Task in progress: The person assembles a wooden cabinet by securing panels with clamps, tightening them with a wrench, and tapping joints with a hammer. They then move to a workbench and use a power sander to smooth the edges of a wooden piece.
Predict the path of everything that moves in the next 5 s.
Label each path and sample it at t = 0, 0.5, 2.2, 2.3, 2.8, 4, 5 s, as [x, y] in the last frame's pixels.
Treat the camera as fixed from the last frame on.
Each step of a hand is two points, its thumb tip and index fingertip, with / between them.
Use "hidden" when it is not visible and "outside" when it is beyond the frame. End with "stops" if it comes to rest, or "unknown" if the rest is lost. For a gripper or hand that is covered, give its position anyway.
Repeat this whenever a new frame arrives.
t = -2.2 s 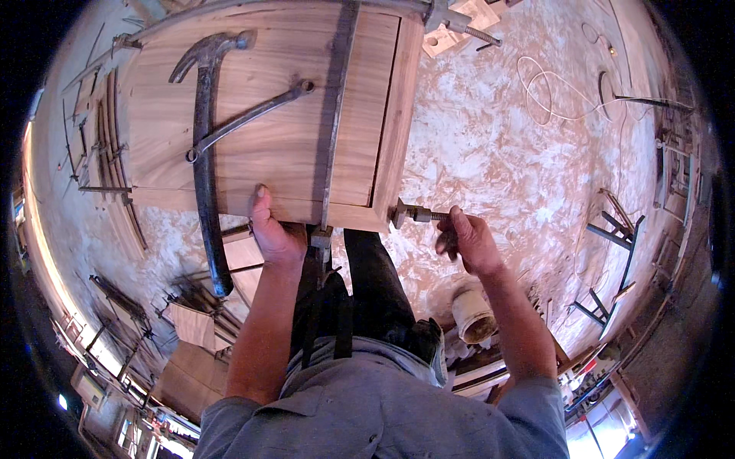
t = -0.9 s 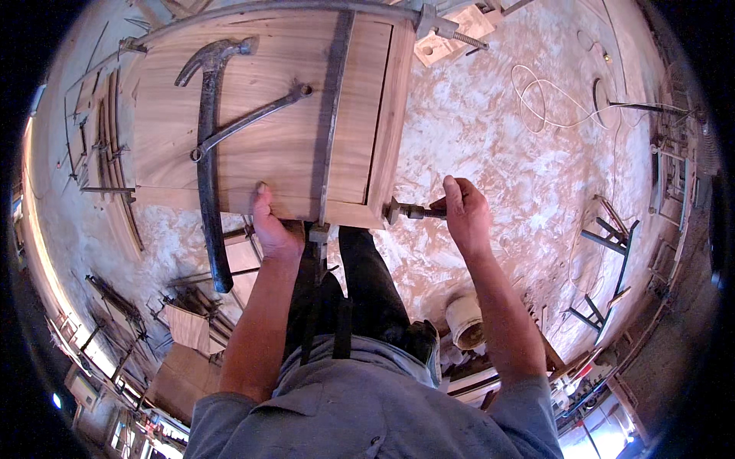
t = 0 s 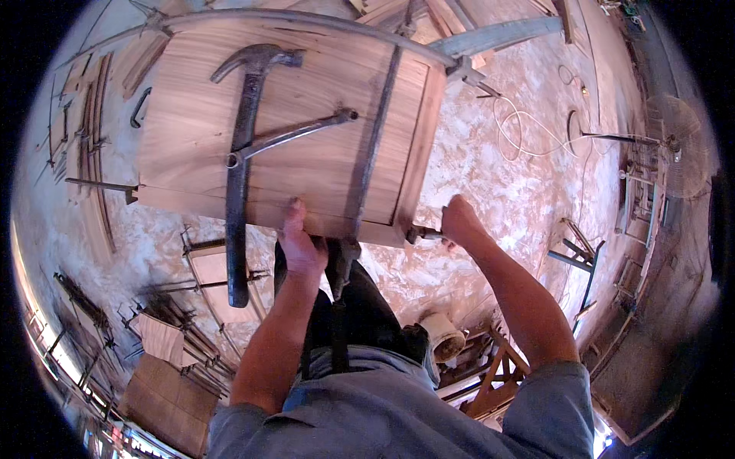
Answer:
steel ring wrench: [292, 134] [292, 134] [453, 220] [445, 209] [435, 252] [452, 281] [473, 220]
left hand: [298, 203]/[294, 190] [306, 206]/[302, 197] [413, 248]/[425, 224] [413, 238]/[419, 222] [414, 232]/[408, 229] [418, 238]/[414, 235] [419, 239]/[417, 234]
right hand: [437, 228]/[445, 229] [367, 154]/[369, 129] [448, 225]/[449, 222] [441, 215]/[441, 211] [426, 256]/[423, 258] [449, 305]/[452, 302] [478, 160]/[477, 186]

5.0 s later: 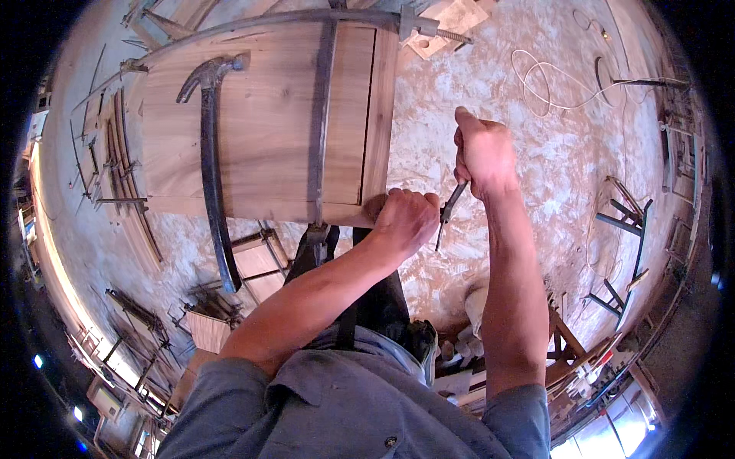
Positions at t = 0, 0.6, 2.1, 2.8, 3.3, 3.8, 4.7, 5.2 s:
claw hammer with dark handle: [211, 163] [211, 163] [211, 163] [211, 163] [211, 163] [211, 163] [211, 163] [211, 148]
steel ring wrench: [462, 184] [451, 170] [444, 184] [440, 193] [445, 207] [480, 160] [247, 242] [227, 175]
left hand: [423, 211]/[420, 207] [429, 217]/[424, 213] [426, 221]/[419, 219] [423, 218]/[418, 216] [423, 215]/[419, 197] [430, 208]/[424, 201] [257, 255]/[264, 248] [229, 194]/[212, 176]
right hand: [461, 111]/[465, 142] [429, 113]/[439, 123] [449, 164]/[434, 155] [415, 164]/[428, 173] [412, 185]/[424, 198] [463, 141]/[480, 149] [339, 294]/[346, 289] [264, 290]/[273, 279]

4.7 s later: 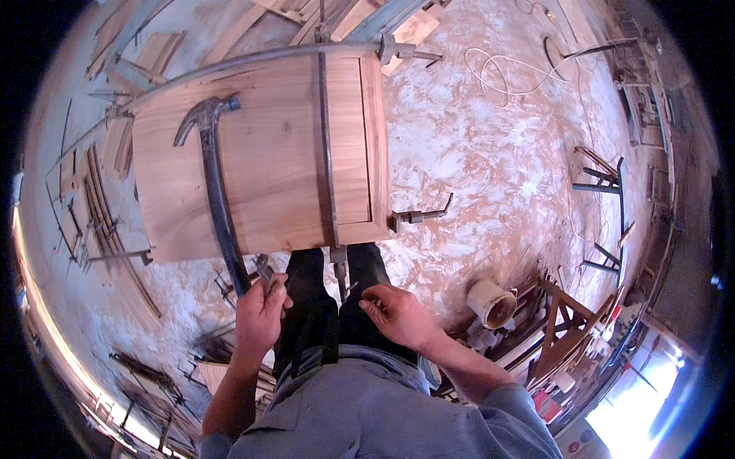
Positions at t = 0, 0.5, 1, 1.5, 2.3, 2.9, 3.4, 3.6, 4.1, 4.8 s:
claw hammer with dark handle: [216, 193] [216, 189] [222, 207] [256, 208] [391, 222] [322, 217] [363, 201] [403, 194] [425, 207] [395, 175]
steel ring wrench: [265, 275] [231, 214] [221, 216] [275, 243] [234, 271] [224, 282] [170, 265] [138, 236] [134, 181] [138, 167]
left hand: [279, 286]/[283, 279] [237, 233]/[215, 218] [231, 223]/[218, 221] [289, 245]/[276, 227] [235, 272]/[235, 267] [226, 282]/[228, 278] [175, 258]/[184, 256] [134, 211]/[144, 213] [140, 179]/[137, 185] [147, 161]/[156, 157]
right hand: [364, 306]/[369, 300] [294, 317]/[299, 306] [289, 321]/[293, 300] [296, 315]/[302, 281] [369, 229]/[378, 223] [318, 227]/[328, 231] [350, 211]/[360, 228] [397, 172]/[392, 199] [437, 154]/[416, 169] [403, 118]/[397, 132]

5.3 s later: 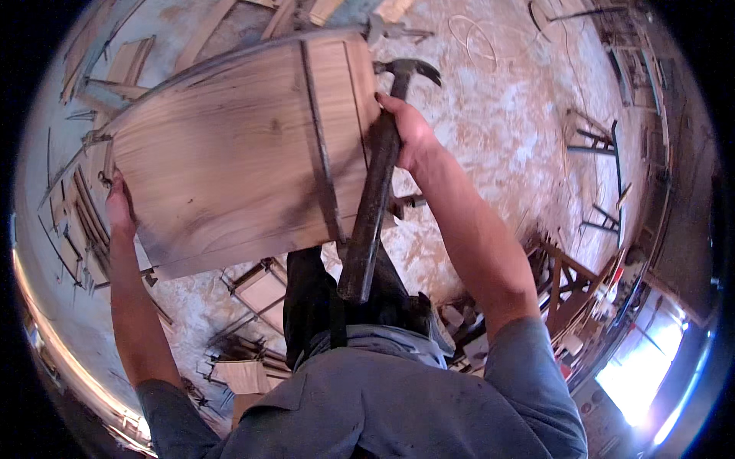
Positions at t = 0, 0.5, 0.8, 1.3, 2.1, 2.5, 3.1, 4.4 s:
claw hammer with dark handle: [380, 166] [378, 165] [388, 165] [436, 156] [429, 129] [444, 121] [342, 283] [266, 272]
steel ring wrench: [111, 184] [117, 185] [113, 177] hidden hidden [220, 326] [335, 392] [322, 351]
clamped wooden cabinet panel: [247, 155] [250, 152] [253, 158] [243, 178] [252, 204] [274, 240] [316, 367] [293, 312]
steel bar clamp with screw handle: [404, 204] [407, 204] [407, 205] [415, 200] [427, 193] [456, 183] hidden [282, 252]
left hand: [118, 176]/[130, 170] [122, 168]/[132, 167] [124, 168]/[135, 166] [120, 151]/[131, 160] [130, 230]/[143, 235] [215, 317]/[236, 315] [328, 389]/[335, 380] [317, 346]/[324, 339]
right hand: [379, 96]/[369, 113] [382, 95]/[372, 113] [389, 92]/[375, 107] [420, 76]/[406, 86] [406, 60]/[399, 71] [418, 61]/[414, 75] [256, 285]/[271, 250] [246, 277]/[251, 272]

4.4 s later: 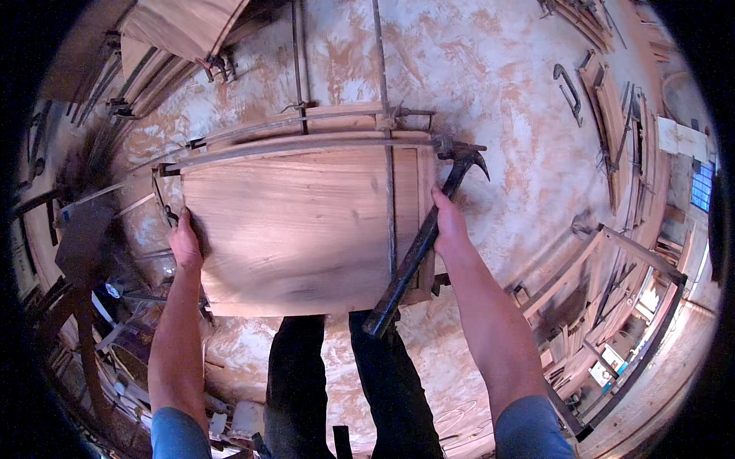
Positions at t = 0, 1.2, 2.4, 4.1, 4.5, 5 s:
claw hammer with dark handle: [425, 235] [411, 218] hidden hidden hidden outside
steel ring wrench: [170, 213] [179, 187] [232, 457] [336, 422] [480, 458] [552, 441]
clamped wooden cabinet panel: [308, 227] [276, 192] stops
left hand: [184, 210]/[192, 219] [192, 188]/[186, 201] outside/[237, 457] [332, 437]/[313, 432] outside [539, 450]/[535, 455]
right hand: [434, 190]/[426, 196] [427, 161]/[420, 171] [477, 453]/[474, 454] outside outside outside

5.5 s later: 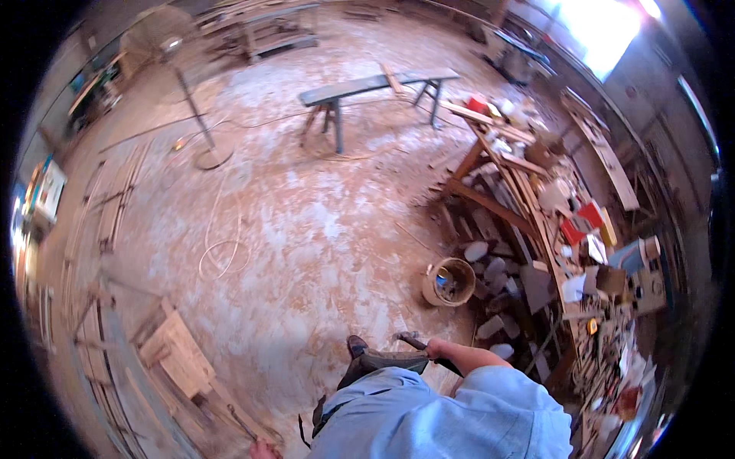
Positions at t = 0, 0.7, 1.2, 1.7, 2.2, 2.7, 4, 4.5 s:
claw hammer with dark handle: [436, 356] [468, 314] [495, 273] [540, 261] [548, 247] [548, 247] hidden hidden
steel ring wrench: [243, 427] [288, 259] [325, 191] [384, 192] [480, 189] [559, 305] hidden hidden
left hand: [258, 434]/[261, 436] [286, 271]/[282, 277] [315, 200]/[310, 203] [376, 196]/[371, 196] [473, 192]/[472, 194] [494, 251]/[505, 245] [319, 142]/[313, 147] [291, 159]/[293, 165]
right hand: [418, 356]/[428, 357] [463, 299]/[467, 310] [498, 255]/[495, 267] [557, 249]/[552, 259] [549, 231]/[545, 237] [560, 303]/[554, 303] [412, 96]/[421, 98] [398, 97]/[411, 95]

